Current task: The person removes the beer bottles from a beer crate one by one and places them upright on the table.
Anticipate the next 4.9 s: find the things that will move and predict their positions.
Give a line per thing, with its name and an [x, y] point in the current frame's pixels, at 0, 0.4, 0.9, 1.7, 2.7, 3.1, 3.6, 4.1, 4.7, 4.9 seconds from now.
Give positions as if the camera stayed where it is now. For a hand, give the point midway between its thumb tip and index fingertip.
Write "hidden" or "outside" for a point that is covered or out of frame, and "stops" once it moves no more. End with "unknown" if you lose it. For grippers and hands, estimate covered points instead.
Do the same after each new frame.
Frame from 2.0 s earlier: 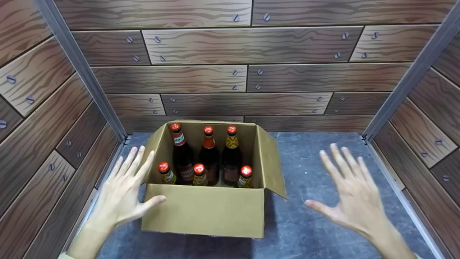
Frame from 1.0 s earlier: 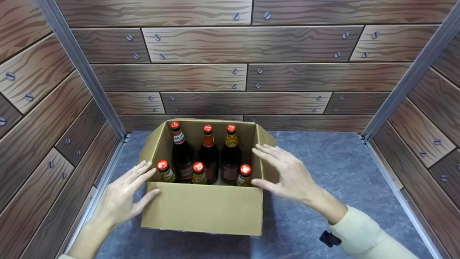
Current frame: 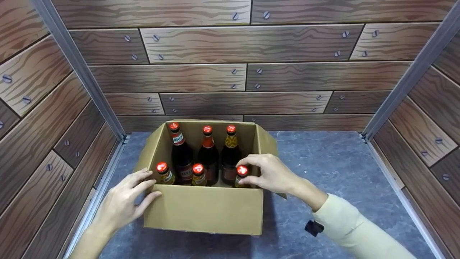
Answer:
green beer bottle with red cap and yellow neck label: [241, 179] [234, 181] [238, 181] [241, 174] [247, 154] [251, 143] [261, 125] [274, 111] [307, 122] [311, 129]
right hand: [244, 178] [236, 177] [239, 176] [244, 159] [256, 123] [262, 106] [280, 84] [294, 65] [325, 81] [328, 92]

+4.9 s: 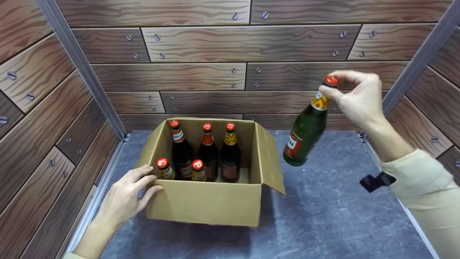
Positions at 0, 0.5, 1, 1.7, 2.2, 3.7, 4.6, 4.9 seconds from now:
green beer bottle with red cap and yellow neck label: [308, 127] [303, 143] [298, 149] stops
right hand: [325, 90] [317, 113] [311, 122] [307, 122] [309, 122] [248, 126] [235, 131] [233, 132]

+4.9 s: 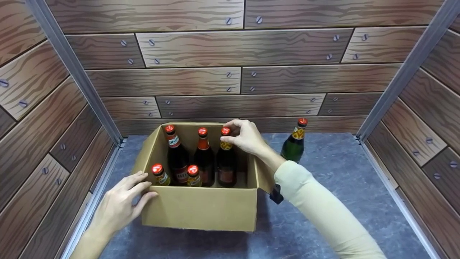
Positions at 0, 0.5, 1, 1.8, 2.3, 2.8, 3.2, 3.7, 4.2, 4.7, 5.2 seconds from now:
green beer bottle with red cap and yellow neck label: [226, 160] [226, 162] [225, 163] [227, 166] [232, 159] [239, 146] [241, 132] [248, 117] [256, 109] [286, 117] [314, 136]
right hand: [229, 136] [228, 142] [227, 145] [231, 142] [238, 132] [245, 114] [251, 96] [263, 74] [275, 63] [305, 70] [330, 94]

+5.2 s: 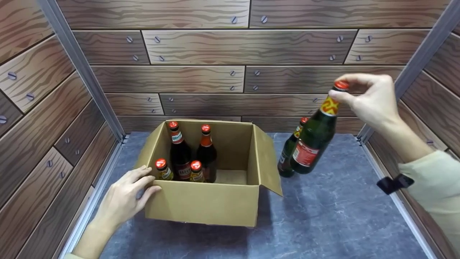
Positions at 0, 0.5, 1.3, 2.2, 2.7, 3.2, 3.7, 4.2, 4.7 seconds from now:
green beer bottle with red cap and yellow neck label: [317, 134] [322, 146] [320, 151] stops
right hand: [333, 94] [341, 115] [337, 125] [333, 125] [340, 120] [317, 117] [266, 135] [225, 155] [208, 166]

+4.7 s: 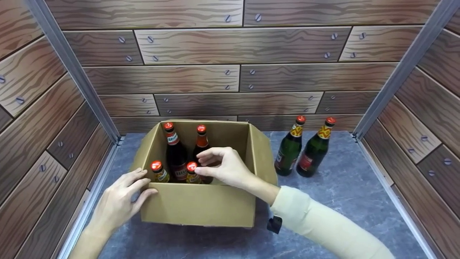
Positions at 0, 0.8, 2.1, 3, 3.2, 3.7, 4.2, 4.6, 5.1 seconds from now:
green beer bottle with red cap and yellow neck label: [193, 177] [193, 176] [202, 176] [218, 165] [223, 159] [235, 145] [247, 132] [254, 124] [276, 123]
right hand: [204, 167] [195, 176] [204, 172] [219, 143] [224, 133] [240, 108] [256, 89] [271, 74] [292, 75]

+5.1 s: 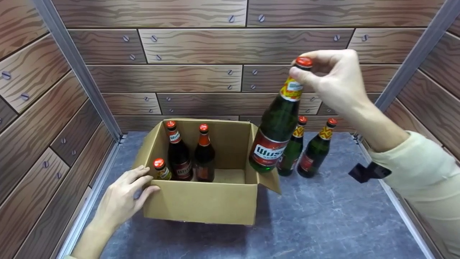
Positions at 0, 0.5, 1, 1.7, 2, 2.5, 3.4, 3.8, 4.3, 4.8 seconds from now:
green beer bottle with red cap and yellow neck label: [277, 122] [297, 135] [306, 153] [303, 169] [300, 170] [294, 171] [296, 170] stops
right hand: [294, 75] [317, 90] [322, 118] [317, 139] [312, 143] [305, 145] [306, 146] [307, 136] [267, 127] [226, 125]

